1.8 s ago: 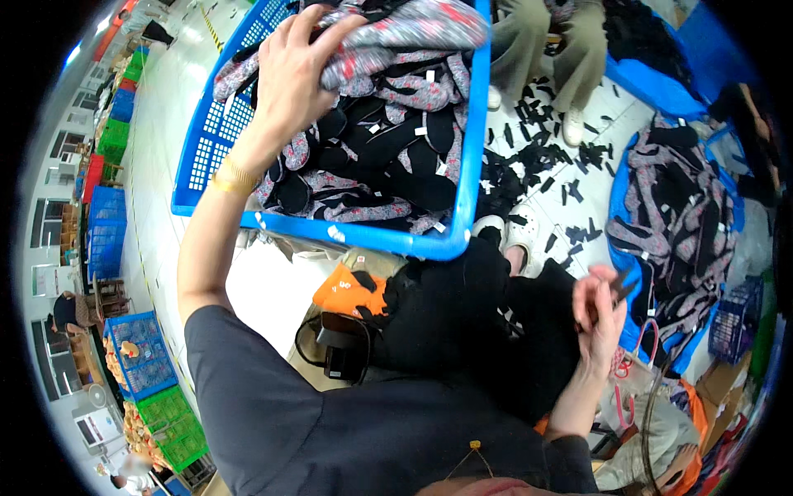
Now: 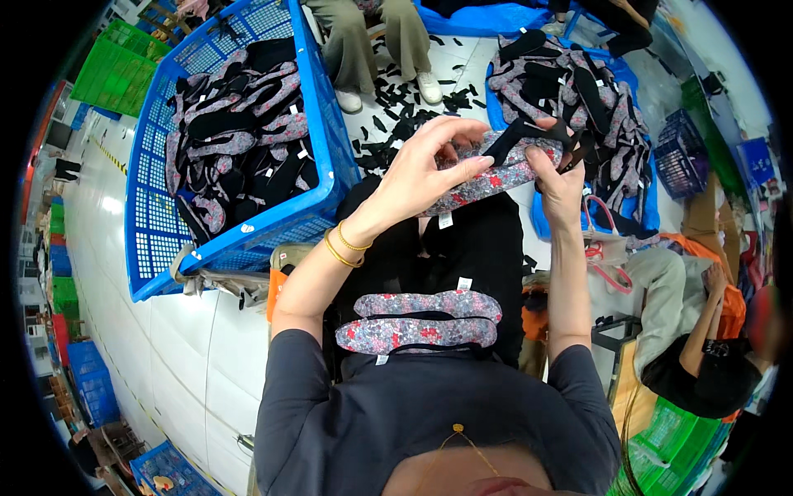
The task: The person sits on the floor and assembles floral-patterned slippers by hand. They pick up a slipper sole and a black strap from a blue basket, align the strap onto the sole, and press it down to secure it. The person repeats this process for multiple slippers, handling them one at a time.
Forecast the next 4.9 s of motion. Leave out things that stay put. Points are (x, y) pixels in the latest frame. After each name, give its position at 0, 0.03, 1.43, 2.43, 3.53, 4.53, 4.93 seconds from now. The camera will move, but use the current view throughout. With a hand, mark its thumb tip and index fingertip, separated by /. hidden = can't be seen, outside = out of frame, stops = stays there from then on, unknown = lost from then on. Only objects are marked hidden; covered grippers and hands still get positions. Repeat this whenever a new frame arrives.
floral slipper with black sole: (493, 171) (496, 171) (443, 212) (438, 212) (449, 207) (469, 166) (475, 158)
small dark thread snips: (572, 153) (573, 153) (466, 202) (471, 197) (500, 178) (522, 207) (528, 213)
left hand: (483, 169)/(483, 127) (485, 167)/(486, 127) (446, 196)/(437, 184) (445, 174)/(451, 162) (450, 224)/(447, 207) (480, 261)/(494, 249) (472, 253)/(490, 244)
right hand: (529, 151)/(540, 126) (529, 150)/(540, 123) (458, 215)/(476, 196) (455, 203)/(474, 188) (468, 188)/(471, 166) (518, 210)/(489, 200) (514, 210)/(508, 192)

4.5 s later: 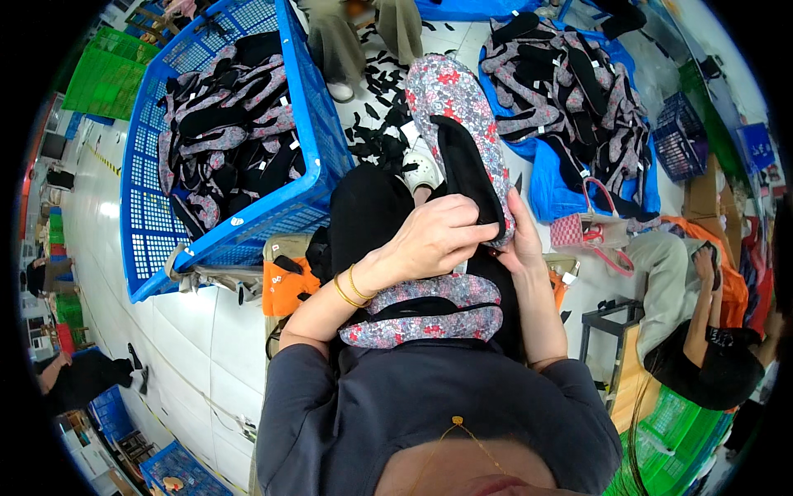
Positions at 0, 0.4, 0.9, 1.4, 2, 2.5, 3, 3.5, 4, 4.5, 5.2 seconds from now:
floral slipper with black sole: (460, 146) (465, 137) (460, 151) (466, 151) (456, 150) (445, 143) (432, 163) (422, 148) (413, 149) (411, 151) (646, 84)
small dark thread snips: (517, 187) (523, 193) (490, 242) (484, 249) (479, 248) (473, 245) (499, 190) (490, 188) (476, 210) (521, 184) (574, 152)
left hand: (474, 243)/(489, 231) (466, 236)/(484, 225) (420, 222)/(425, 212) (410, 219)/(404, 225) (414, 225)/(432, 203) (408, 193)/(411, 186) (417, 192)/(414, 174) (420, 186)/(427, 162) (425, 195)/(424, 161) (422, 196)/(426, 167) (413, 188)/(431, 173)
right hand: (513, 190)/(483, 181) (509, 190)/(502, 172) (483, 227)/(482, 218) (467, 221)/(472, 216) (464, 224)/(469, 216) (461, 225)/(464, 218) (471, 170)/(474, 161) (444, 198)/(457, 166) (444, 218)/(453, 186) (442, 227)/(455, 191) (555, 144)/(539, 138)

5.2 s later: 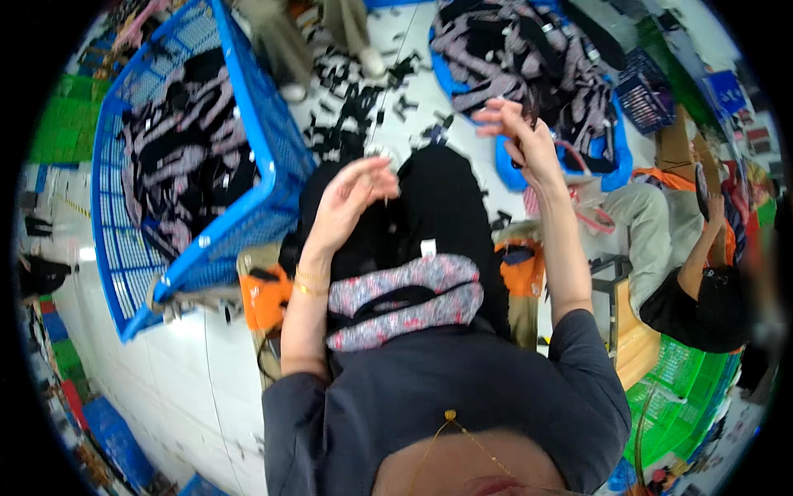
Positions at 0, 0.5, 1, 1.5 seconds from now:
floral slipper with black sole: (404, 281) (384, 289) (378, 159) (370, 151)
small dark thread snips: (530, 114) (430, 265) (453, 216) (476, 169)
left hand: (366, 180)/(384, 161) (361, 177)/(383, 161) (358, 175)/(330, 137) (366, 143)/(353, 93)
right hand: (509, 109)/(492, 106) (428, 280)/(423, 254) (433, 215)/(439, 197) (445, 174)/(442, 173)

